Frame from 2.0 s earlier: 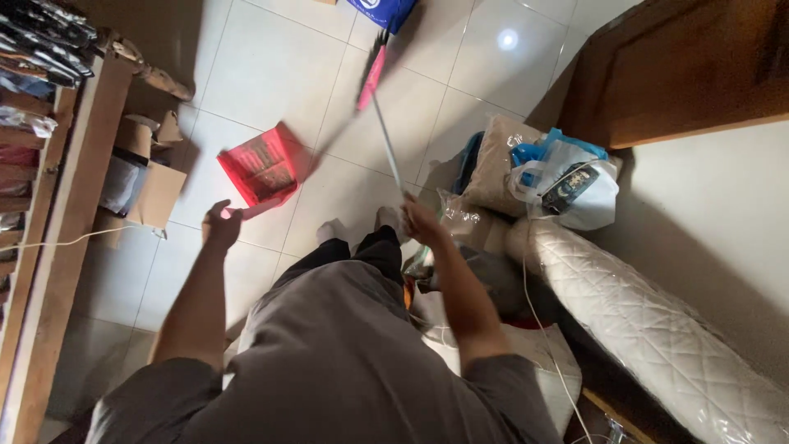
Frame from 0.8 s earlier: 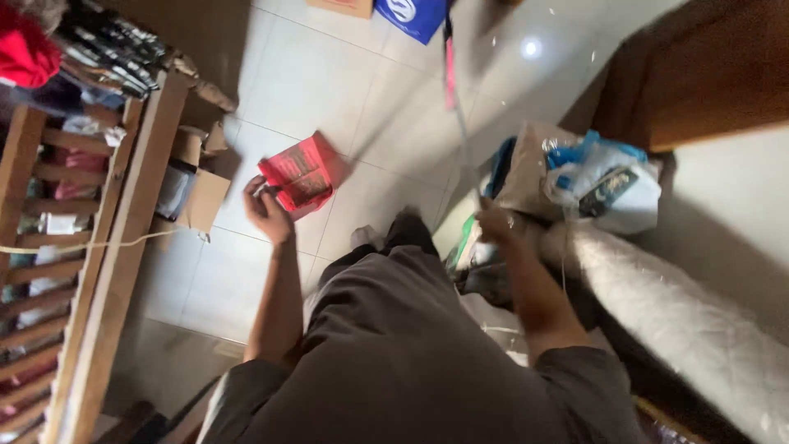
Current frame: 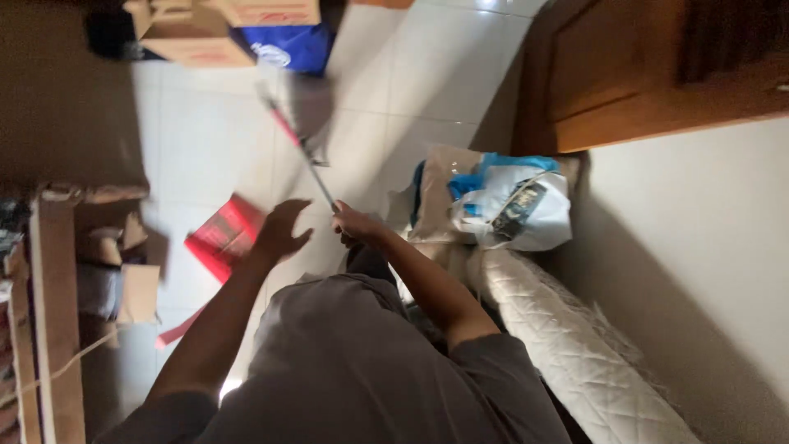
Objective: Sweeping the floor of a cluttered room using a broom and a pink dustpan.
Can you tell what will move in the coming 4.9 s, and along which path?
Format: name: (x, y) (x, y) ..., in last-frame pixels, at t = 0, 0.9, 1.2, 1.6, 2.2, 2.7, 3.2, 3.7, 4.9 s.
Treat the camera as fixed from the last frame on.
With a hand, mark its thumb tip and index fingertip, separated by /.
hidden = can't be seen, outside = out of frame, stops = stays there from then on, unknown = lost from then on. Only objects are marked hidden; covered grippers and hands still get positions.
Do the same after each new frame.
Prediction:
pink broom with black bristles and pale handle: (297, 142) (417, 64) outside outside outside outside (341, 45) (129, 146) (160, 151)
left hand: (312, 229)/(309, 200) (494, 98)/(500, 88) (417, 54)/(418, 41) (348, 56)/(352, 46) (448, 32)/(457, 10) (477, 57)/(493, 38) (372, 70)/(382, 80) (203, 173)/(192, 150) (236, 160)/(237, 148)
right hand: (335, 227)/(333, 218) (485, 87)/(487, 84) (396, 29)/(398, 17) (329, 27)/(327, 15) outside (478, 16)/(480, 12) (344, 85)/(332, 73) (141, 182)/(140, 177) (201, 168)/(197, 163)

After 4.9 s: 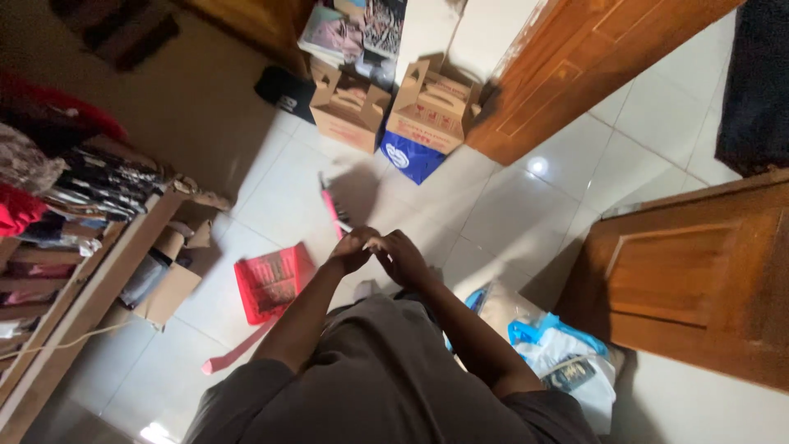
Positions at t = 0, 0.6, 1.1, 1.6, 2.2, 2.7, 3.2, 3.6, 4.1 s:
pink broom with black bristles and pale handle: (335, 218) (358, 218) (606, 223) (651, 230) (649, 131) (609, 158) (662, 127) (637, 145) (607, 162)
left hand: (374, 245)/(381, 236) (426, 211)/(429, 206) (594, 257)/(619, 247) (580, 183)/(578, 166) (569, 77)/(561, 73) (579, 62)/(574, 52) (663, 75)/(642, 68) (569, 121)/(559, 126) (455, 179)/(445, 169)
right hand: (372, 251)/(370, 246) (489, 217)/(478, 211) (607, 242)/(594, 247) (632, 261)/(631, 270) (632, 179)/(635, 179) (607, 212)/(604, 211) (655, 190)/(649, 189) (622, 199)/(629, 204) (525, 193)/(526, 198)

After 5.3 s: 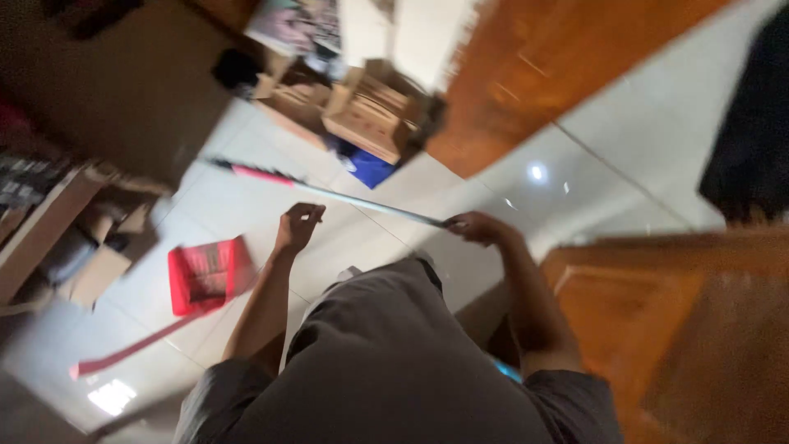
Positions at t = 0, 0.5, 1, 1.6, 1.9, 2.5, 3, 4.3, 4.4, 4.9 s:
pink broom with black bristles and pale handle: (302, 186) (554, 206) (417, 203) (477, 175) (412, 217) (223, 203) (302, 199) (120, 54) (119, 73) (162, 167)
left hand: (322, 208)/(320, 209) (407, 186)/(404, 180) (394, 217)/(388, 207) (346, 213)/(342, 205) (251, 274)/(250, 265) (105, 441)/(106, 430) (116, 303)/(122, 292) (54, 267)/(63, 270) (65, 269)/(74, 271) (110, 328)/(125, 323)
right hand: (451, 227)/(447, 225) (548, 238)/(548, 238) (467, 238)/(471, 240) (551, 205)/(550, 202) (394, 276)/(395, 278) (299, 232)/(301, 231) (332, 232)/(331, 231) (194, 106)/(209, 106) (200, 122)/(215, 123) (252, 211)/(247, 201)

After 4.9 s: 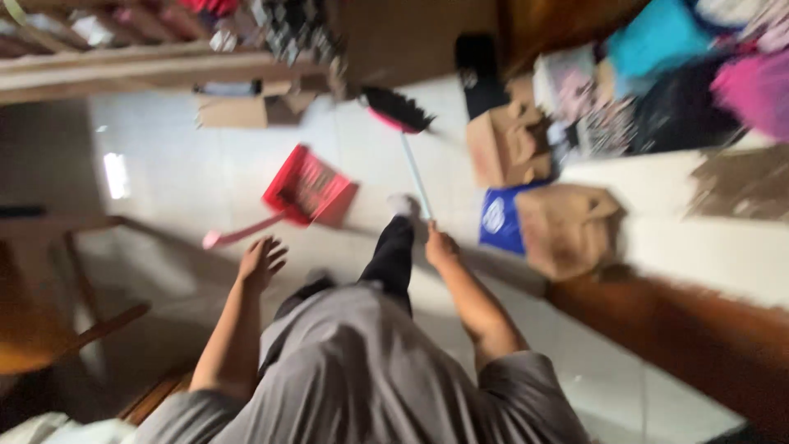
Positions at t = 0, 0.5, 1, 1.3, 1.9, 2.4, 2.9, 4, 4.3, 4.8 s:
pink broom with black bristles and pale handle: (402, 133) (371, 199) (335, 235) (333, 226) (117, 239) (32, 197) outside (258, 232) (311, 250) (286, 165)
red-pink long-handled dustpan: (308, 187) (308, 187) (312, 187) (308, 189) (221, 247) (186, 275) (180, 247) (182, 259) (205, 249) (240, 249)
left hand: (267, 235)/(273, 233) (226, 275)/(221, 267) (254, 247)/(234, 231) (233, 276)/(226, 268) (125, 364)/(114, 364) (61, 372)/(51, 374) (15, 337)/(12, 338) (82, 350)/(73, 352) (113, 345)/(105, 345) (127, 377)/(121, 374)
right hand: (433, 235)/(432, 219) (410, 316)/(417, 297) (405, 355)/(411, 360) (415, 375)/(421, 384) (273, 279)/(283, 288) (160, 234)/(156, 218) (56, 157)/(53, 148) (349, 303)/(355, 293) (376, 352)/(382, 339) (348, 246)/(352, 239)

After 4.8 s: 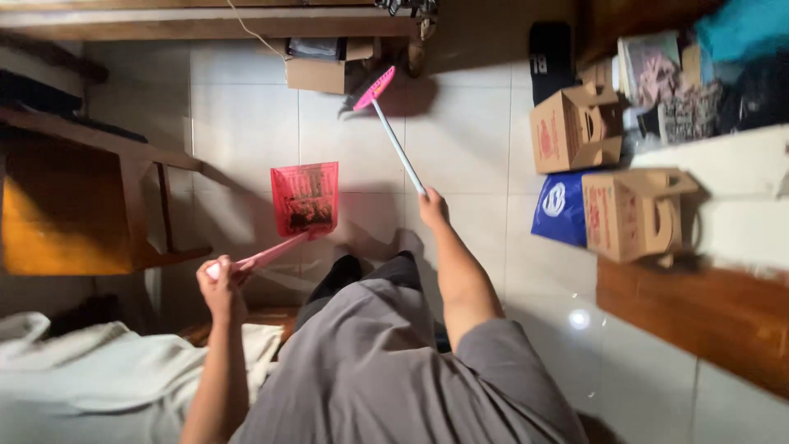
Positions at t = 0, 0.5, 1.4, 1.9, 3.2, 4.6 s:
pink broom with black bristles and pale handle: (375, 102) (410, 125) (405, 119) (354, 111) (457, 146) outside
red-pink long-handled dustpan: (304, 199) (289, 194) (334, 163) (273, 194) (370, 149) (386, 138)
left hand: (222, 256)/(215, 254) (257, 212)/(248, 215) (266, 193)/(258, 191) (161, 219)/(153, 210) (308, 131)/(306, 118) (344, 126)/(328, 117)
right hand: (419, 189)/(422, 185) (472, 210)/(468, 203) (468, 214)/(470, 204) (381, 161)/(383, 155) (434, 280)/(442, 275) (542, 46)/(540, 46)

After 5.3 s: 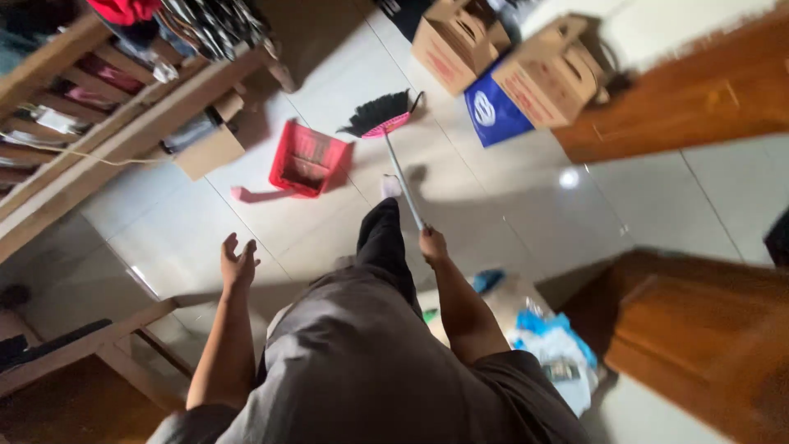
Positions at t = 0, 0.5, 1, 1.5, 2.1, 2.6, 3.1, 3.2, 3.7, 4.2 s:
pink broom with black bristles and pale handle: (387, 134) (458, 174) (394, 256) (470, 177) (581, 282) (606, 201) (533, 203) (524, 191) (518, 109) (444, 95)
left hand: (253, 236)/(232, 228) (297, 254)/(284, 242) (261, 291)/(249, 279) (324, 262)/(319, 247) (426, 235)/(419, 221) (441, 236)/(431, 223) (527, 210)/(526, 195) (531, 212)/(530, 196) (420, 154)/(414, 140) (321, 112)/(316, 101)
right hand: (424, 222)/(423, 216) (495, 328)/(503, 314) (388, 283)/(397, 289) (488, 302)/(487, 304) (547, 336)/(546, 331) (573, 260)/(569, 269) (562, 294)/(557, 294) (572, 285)/(563, 286) (545, 189)/(540, 191) (497, 184)/(497, 177)

